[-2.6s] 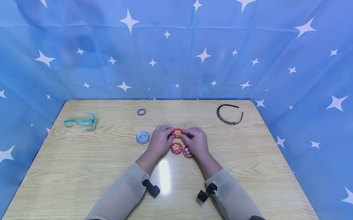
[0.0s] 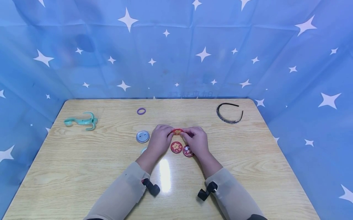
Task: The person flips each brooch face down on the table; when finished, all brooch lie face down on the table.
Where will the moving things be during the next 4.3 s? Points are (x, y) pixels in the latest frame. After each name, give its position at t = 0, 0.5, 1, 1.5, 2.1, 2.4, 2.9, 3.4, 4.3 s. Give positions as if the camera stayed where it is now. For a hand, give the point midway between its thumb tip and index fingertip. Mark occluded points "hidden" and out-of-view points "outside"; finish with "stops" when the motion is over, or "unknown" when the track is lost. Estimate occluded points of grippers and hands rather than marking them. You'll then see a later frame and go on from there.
right hand: (186, 132) (186, 132) (186, 132) (186, 133) (185, 134) (185, 134) (185, 135) (186, 135) (196, 129)

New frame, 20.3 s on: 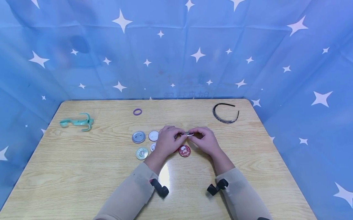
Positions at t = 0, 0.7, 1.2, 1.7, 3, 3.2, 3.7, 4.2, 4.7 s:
left hand: (191, 134) (191, 134) (190, 135) (190, 136) (189, 138) (189, 138) (188, 137) (190, 137) (186, 140)

